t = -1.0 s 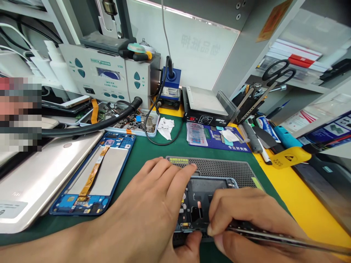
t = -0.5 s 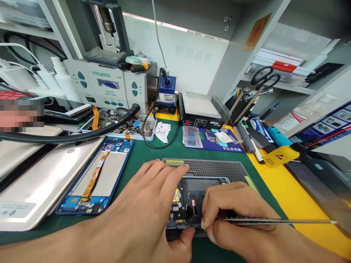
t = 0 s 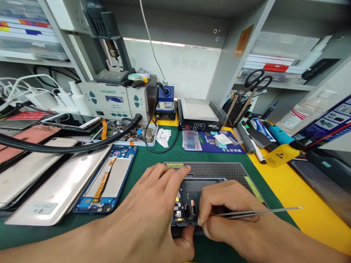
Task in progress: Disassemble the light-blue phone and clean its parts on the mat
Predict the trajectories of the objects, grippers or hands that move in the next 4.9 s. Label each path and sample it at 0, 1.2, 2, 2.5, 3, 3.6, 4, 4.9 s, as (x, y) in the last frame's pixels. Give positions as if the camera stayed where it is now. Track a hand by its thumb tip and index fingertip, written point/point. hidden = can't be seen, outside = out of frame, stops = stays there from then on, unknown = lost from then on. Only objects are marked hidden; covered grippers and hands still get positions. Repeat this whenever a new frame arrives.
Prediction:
metal tweezers: (250, 213) (248, 209) (249, 199) (247, 200) (247, 198) (246, 202) (249, 206) (249, 207)
right hand: (211, 220)/(215, 234) (212, 220)/(216, 231) (212, 218)/(214, 227) (210, 219)/(213, 228) (210, 219)/(214, 229) (209, 217)/(214, 229) (212, 221)/(216, 232) (211, 220)/(216, 232)

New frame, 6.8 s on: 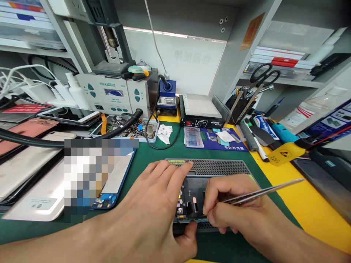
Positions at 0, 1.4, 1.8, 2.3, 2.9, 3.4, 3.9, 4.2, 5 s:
light-blue phone frame: (192, 199) (193, 199) (192, 198) (190, 198) (190, 198) (190, 198) (191, 198) (191, 198) (202, 203)
metal tweezers: (254, 194) (263, 203) (250, 216) (245, 214) (248, 210) (248, 207) (248, 202) (249, 202) (237, 150)
left hand: (187, 217)/(193, 167) (176, 214)/(192, 169) (179, 216)/(192, 170) (177, 216)/(191, 172) (174, 219)/(191, 173) (177, 217)/(191, 171) (170, 213)/(191, 170) (171, 218)/(191, 173) (170, 224)/(192, 176)
right hand: (217, 216)/(218, 226) (214, 210)/(215, 220) (206, 217)/(198, 226) (203, 215)/(195, 228) (205, 214)/(196, 230) (202, 215)/(196, 230) (200, 216)/(199, 225) (202, 216)/(200, 223) (226, 148)/(223, 147)

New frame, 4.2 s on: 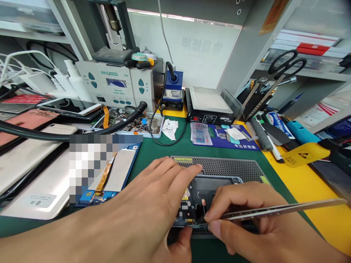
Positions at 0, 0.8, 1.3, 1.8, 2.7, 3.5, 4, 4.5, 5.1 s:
light-blue phone frame: (201, 202) (214, 208) (218, 212) (233, 144) (184, 136) (192, 130) (189, 139) (188, 141) (189, 142)
metal tweezers: (271, 211) (252, 149) (256, 147) hidden hidden hidden hidden hidden hidden
white and black toothbrush: (271, 146) (271, 146) (271, 146) (271, 146) (271, 146) (271, 146) (271, 146) (273, 147) (277, 117)
left hand: (179, 222)/(201, 174) (179, 230)/(202, 178) (161, 230)/(211, 177) unknown
right hand: (213, 222)/(211, 230) (239, 147)/(236, 146) (244, 159)/(235, 148) (242, 172)/(225, 164) (224, 151)/(223, 154) (261, 133)/(265, 131) unknown

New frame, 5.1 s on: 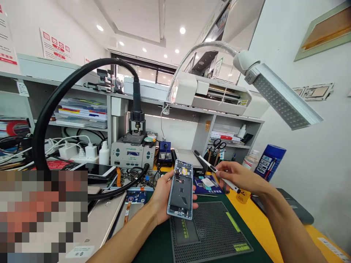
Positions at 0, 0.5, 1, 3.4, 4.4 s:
light-blue phone frame: (181, 189) (183, 193) (182, 192) (179, 192) (181, 197)
white and black toothbrush: (217, 172) (196, 189) (195, 188) hidden (198, 190)
right hand: (213, 173)/(214, 176) (197, 185)/(198, 201) (196, 185)/(199, 200) unknown

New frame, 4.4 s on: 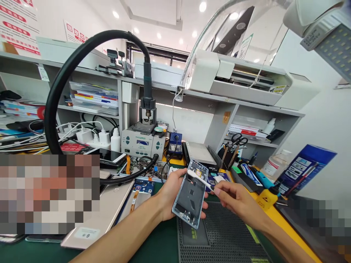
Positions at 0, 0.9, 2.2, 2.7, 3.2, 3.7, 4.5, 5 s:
light-blue phone frame: (191, 194) (190, 193) (191, 193) (183, 185) (185, 187) (181, 185) (181, 181) (184, 182)
white and black toothbrush: (211, 188) (213, 185) (230, 185) (209, 188) (214, 183) (209, 190) (200, 191) (203, 195)
left hand: (189, 170)/(208, 186) (188, 168)/(206, 185) (192, 170)/(206, 185) (188, 164)/(194, 177) (190, 168)/(196, 177) (188, 167)/(191, 177) (191, 165)/(187, 175) (192, 165)/(187, 179)
right hand: (212, 188)/(213, 199) (214, 186)/(214, 191) (239, 200)/(240, 212) (212, 187)/(210, 202) (215, 183)/(214, 198) (211, 191)/(208, 203) (208, 198)/(204, 193) (210, 200)/(213, 213)

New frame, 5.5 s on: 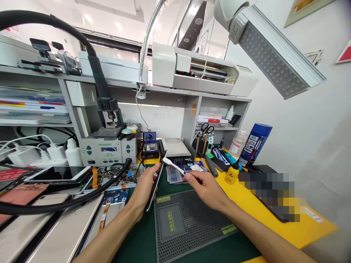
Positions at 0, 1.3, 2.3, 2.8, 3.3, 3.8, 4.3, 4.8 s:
light-blue phone frame: (156, 182) (161, 183) (86, 215) (102, 221) (103, 226) (106, 227) (105, 230) (113, 229)
white and black toothbrush: (182, 172) (181, 175) (199, 166) (197, 168) (197, 167) (196, 167) (194, 168) (193, 169)
left hand: (161, 163)/(160, 177) (163, 168)/(169, 173) (105, 196)/(110, 198) (116, 206)/(113, 204) (110, 210)/(104, 202) (106, 218)/(100, 207) (113, 225)/(105, 215) (122, 227)/(114, 215)
right hand: (183, 177)/(188, 188) (184, 177)/(186, 186) (199, 162)/(191, 173) (198, 164)/(189, 177) (198, 165)/(188, 178) (198, 164)/(188, 178) (195, 167)/(188, 181) (195, 168)/(187, 182)

